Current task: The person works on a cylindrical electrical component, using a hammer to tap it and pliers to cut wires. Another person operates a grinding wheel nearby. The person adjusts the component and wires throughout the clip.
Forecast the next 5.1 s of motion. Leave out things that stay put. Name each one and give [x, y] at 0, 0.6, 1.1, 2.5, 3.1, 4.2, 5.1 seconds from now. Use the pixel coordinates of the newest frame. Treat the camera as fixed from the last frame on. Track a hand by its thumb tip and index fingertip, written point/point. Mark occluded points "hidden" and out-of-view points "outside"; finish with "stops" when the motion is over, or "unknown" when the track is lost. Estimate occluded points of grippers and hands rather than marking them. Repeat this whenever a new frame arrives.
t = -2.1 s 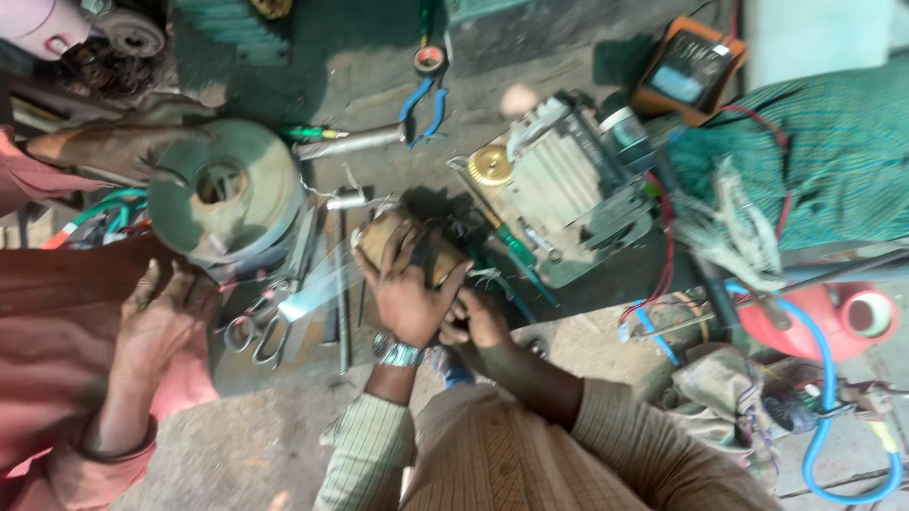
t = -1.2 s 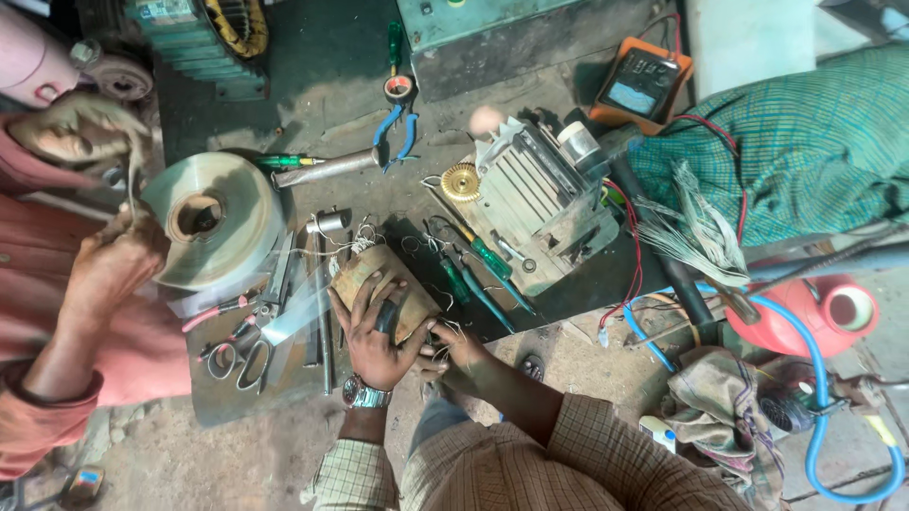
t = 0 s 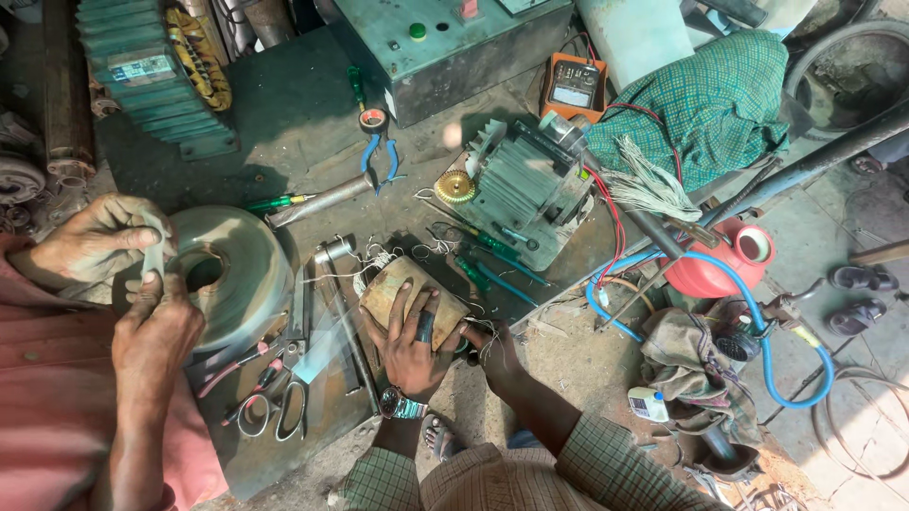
cylindrical motor stator with wires: [415, 305] [407, 307] [396, 296] [399, 285] [384, 286] [400, 307] [400, 317]
left hand: [463, 329]/[436, 291] [458, 326]/[433, 298] [460, 306]/[433, 306] [427, 247]/[404, 244] [412, 249]/[393, 247] [434, 287]/[414, 280] [448, 323]/[437, 331]
right hand: [461, 320]/[461, 328] [457, 327]/[457, 328] [450, 299]/[453, 324] [426, 324]/[430, 276] [410, 319]/[420, 285] [426, 331]/[430, 324] [458, 343]/[458, 336]

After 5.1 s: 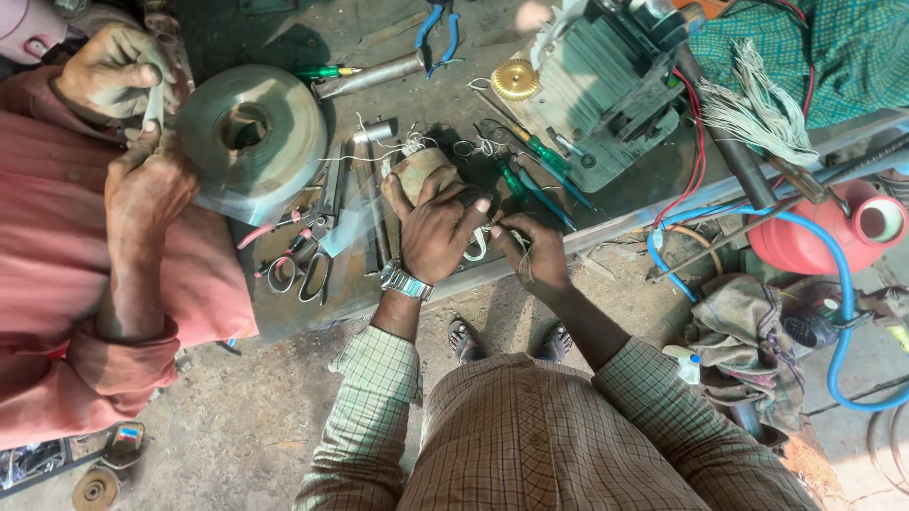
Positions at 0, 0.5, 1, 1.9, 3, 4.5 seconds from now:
cylindrical motor stator with wires: [438, 193] [433, 193] [428, 186] [425, 187] [421, 195] [457, 190]
left hand: [484, 208]/[474, 217] [481, 205]/[476, 207] [473, 220]/[469, 215] [462, 212]/[459, 204] [461, 228]/[460, 185] [480, 228]/[470, 132]
right hand: [493, 234]/[496, 228] [502, 223]/[502, 223] [514, 207]/[513, 204] [486, 200]/[479, 191] [517, 213]/[513, 198] [496, 212]/[496, 184]

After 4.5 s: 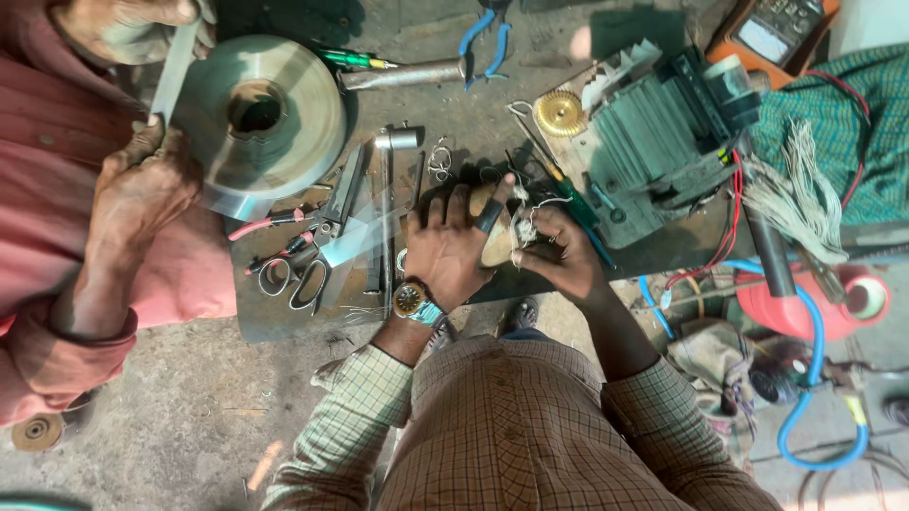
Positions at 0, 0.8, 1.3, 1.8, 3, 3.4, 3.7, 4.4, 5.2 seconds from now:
cylindrical motor stator with wires: [480, 227] [529, 289] [510, 313] [510, 322] [482, 217] [479, 198] [479, 204] [450, 232] [448, 217]
left hand: [497, 273]/[510, 177] [537, 351]/[469, 240] [504, 369]/[464, 265] [519, 382]/[468, 270] [503, 268]/[436, 161] [505, 227]/[451, 182] [501, 240]/[453, 159] [436, 240]/[399, 204] outside
right hand: [515, 256]/[521, 225] [597, 290]/[559, 229] [555, 302]/[529, 260] [514, 314]/[505, 244] [513, 185]/[510, 159] [532, 210]/[525, 198] [527, 217]/[519, 198] [483, 221]/[496, 154] [454, 229]/[467, 164]

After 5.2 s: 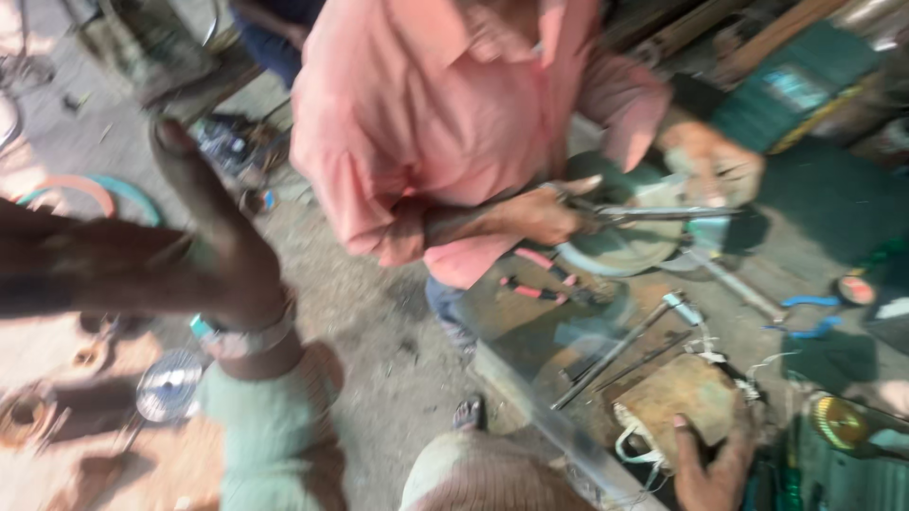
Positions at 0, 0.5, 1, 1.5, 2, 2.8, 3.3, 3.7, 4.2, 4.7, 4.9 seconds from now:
cylindrical motor stator with wires: [679, 409] [678, 404] [674, 409] [696, 428] [714, 443] [718, 445] [718, 443] [704, 441] stops
left hand: [198, 184]/[40, 266] [417, 241]/[357, 190] [638, 455]/[695, 379] [654, 486]/[741, 466] outside/[747, 462] outside/[754, 473] [710, 506]/[747, 466] [693, 494]/[731, 463] [690, 505]/[733, 469] stops
right hand: [676, 422]/[737, 395] [628, 419]/[711, 399] [617, 457]/[707, 447] [652, 497]/[725, 467] outside/[794, 500] [738, 498]/[768, 459] [721, 484]/[758, 455] [713, 487]/[764, 457] [721, 493]/[761, 471] [732, 502]/[749, 470] [733, 507]/[753, 481]

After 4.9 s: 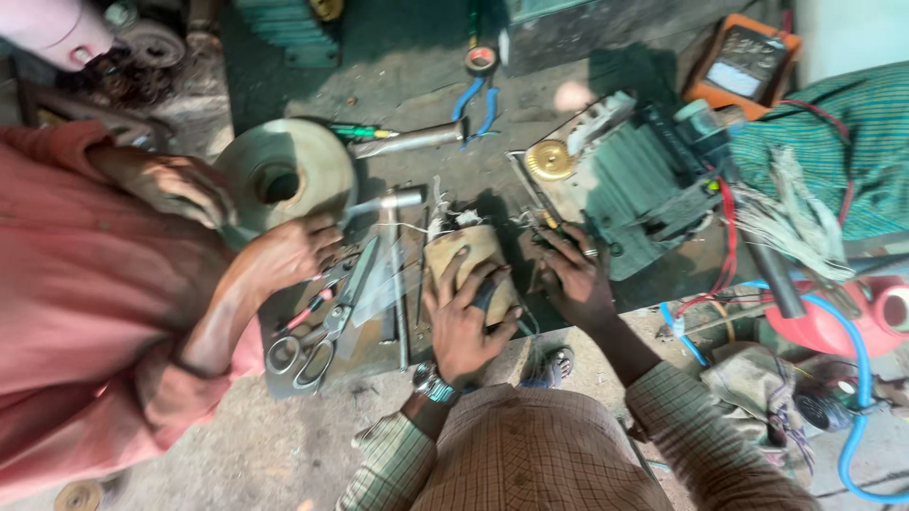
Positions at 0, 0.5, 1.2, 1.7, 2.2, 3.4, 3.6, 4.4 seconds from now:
left hand: [516, 316]/[506, 273] [514, 317]/[502, 278] [510, 319]/[496, 281] [518, 311]/[503, 259] [516, 307]/[499, 262] [498, 305]/[513, 277] [516, 313]/[517, 277] [480, 316]/[515, 278]
right hand: [548, 275]/[537, 249] [519, 238]/[511, 211] [521, 213]/[521, 205] [521, 213]/[516, 198] [495, 229]/[470, 202] [528, 338]/[528, 319] [538, 322]/[537, 311] [525, 332]/[521, 283]

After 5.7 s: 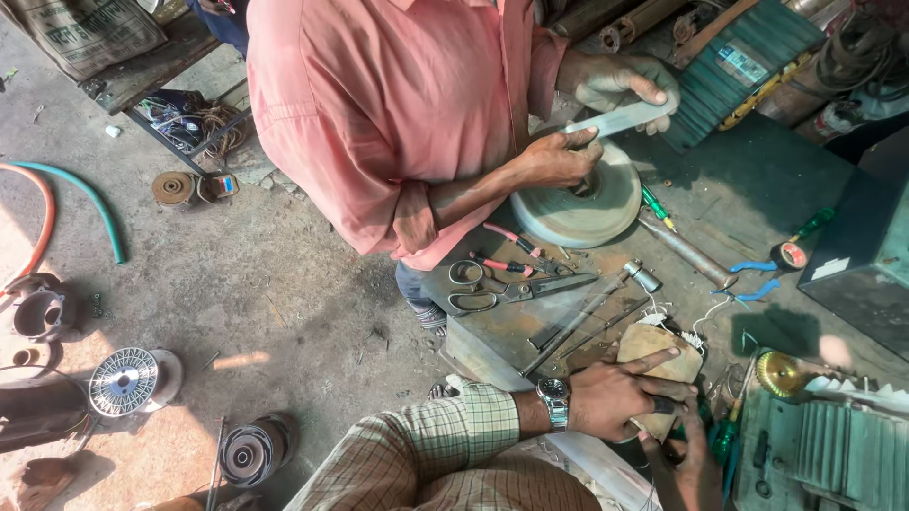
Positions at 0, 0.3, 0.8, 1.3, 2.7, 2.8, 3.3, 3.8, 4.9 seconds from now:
left hand: [634, 435]/[682, 412] [631, 436]/[680, 413] [629, 434]/[672, 411] [635, 440]/[680, 418] [631, 429]/[667, 408] [632, 429]/[665, 407] [639, 428]/[664, 406] [629, 433]/[655, 409] [648, 460]/[670, 416]
right hand: [643, 435]/[691, 392] [643, 436]/[689, 394] [645, 434]/[693, 396] [646, 434]/[690, 397] [697, 422]/[760, 371] [710, 416]/[775, 361] [816, 343]/[873, 293] [700, 358]/[734, 313] [679, 375]/[689, 362]

